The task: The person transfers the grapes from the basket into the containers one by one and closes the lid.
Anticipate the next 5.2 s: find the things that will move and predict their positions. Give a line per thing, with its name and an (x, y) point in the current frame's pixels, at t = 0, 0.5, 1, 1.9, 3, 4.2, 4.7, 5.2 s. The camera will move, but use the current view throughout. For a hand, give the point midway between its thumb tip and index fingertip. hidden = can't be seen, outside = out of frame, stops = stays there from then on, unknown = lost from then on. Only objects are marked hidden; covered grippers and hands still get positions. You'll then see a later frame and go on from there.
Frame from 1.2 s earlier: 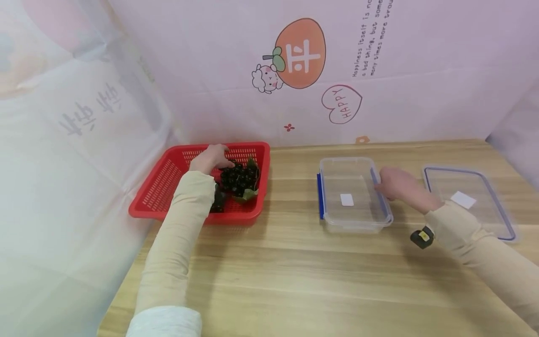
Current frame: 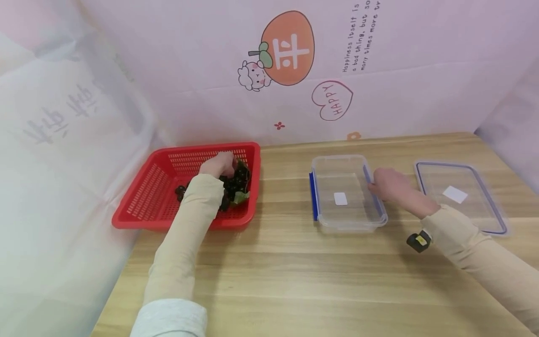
dark grape bunch with green leaves: (236, 182) (236, 182) (233, 184) (223, 177) (222, 168) (230, 160) (234, 158) (240, 156)
left hand: (240, 172) (239, 173) (234, 173) (226, 163) (224, 155) (233, 147) (237, 145) (244, 143)

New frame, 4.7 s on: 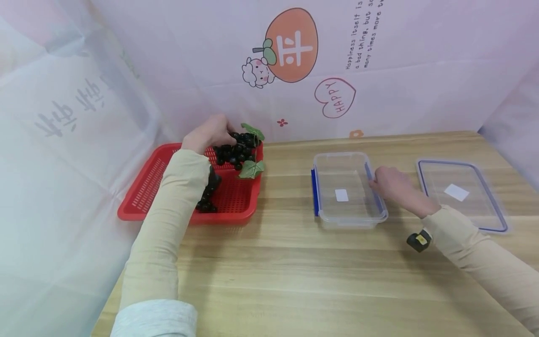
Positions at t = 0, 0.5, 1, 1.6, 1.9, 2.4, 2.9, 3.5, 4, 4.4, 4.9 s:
dark grape bunch with green leaves: (238, 151) (244, 149) (255, 149) (265, 149) (270, 148) (278, 147) (287, 150) (299, 152) (308, 154) (313, 154) (325, 157)
left hand: (240, 141) (247, 139) (257, 139) (269, 139) (272, 138) (280, 137) (292, 138) (302, 142) (311, 144) (318, 144) (330, 146)

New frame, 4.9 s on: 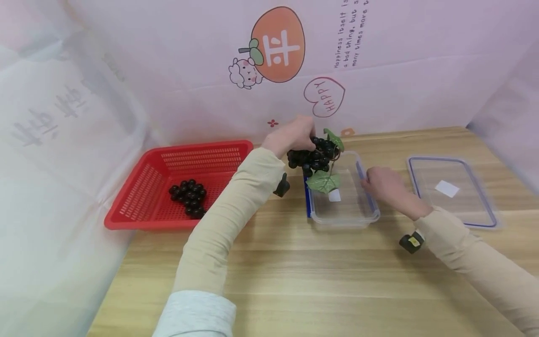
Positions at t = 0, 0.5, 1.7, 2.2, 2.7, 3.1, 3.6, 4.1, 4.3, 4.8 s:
dark grape bunch with green leaves: (315, 157) (322, 161) (336, 170) (335, 174) (331, 176) (332, 179) (335, 185) stops
left hand: (319, 146) (325, 150) (341, 159) (336, 161) (332, 160) (335, 163) (341, 171) (343, 169) stops

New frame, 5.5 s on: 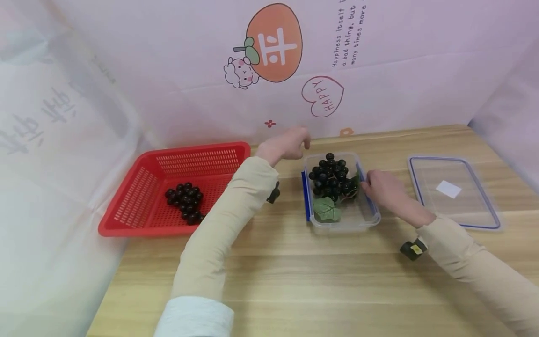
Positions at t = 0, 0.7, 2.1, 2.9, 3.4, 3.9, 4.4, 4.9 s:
left hand: (309, 152) (270, 151) (212, 166) (193, 178) (190, 188) stops

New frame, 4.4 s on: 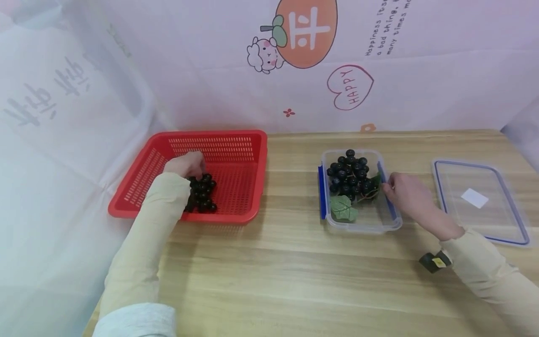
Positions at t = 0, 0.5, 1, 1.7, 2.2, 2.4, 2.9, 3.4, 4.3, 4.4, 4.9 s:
dark grape bunch without leaves: (201, 192) (200, 192) (201, 190) (199, 178) (202, 165) (203, 163) (213, 155) (229, 147) (266, 141) (274, 144) (288, 145)
left hand: (208, 175) (206, 175) (207, 172) (201, 159) (201, 147) (202, 144) (210, 136) (224, 126) (257, 120) (266, 121) (280, 124)

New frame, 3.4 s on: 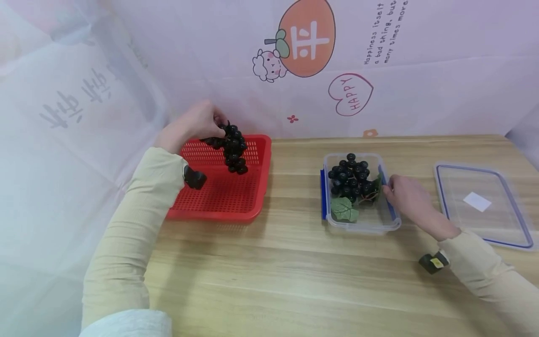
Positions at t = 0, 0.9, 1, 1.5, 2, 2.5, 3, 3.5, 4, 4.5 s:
dark grape bunch without leaves: (232, 147) (260, 142) (266, 144) (277, 146) (294, 149) (311, 154) (329, 161) (349, 169) (366, 181) (381, 193)
left hand: (230, 131) (260, 125) (268, 126) (281, 128) (294, 132) (314, 136) (332, 143) (353, 150) (370, 163) (387, 175)

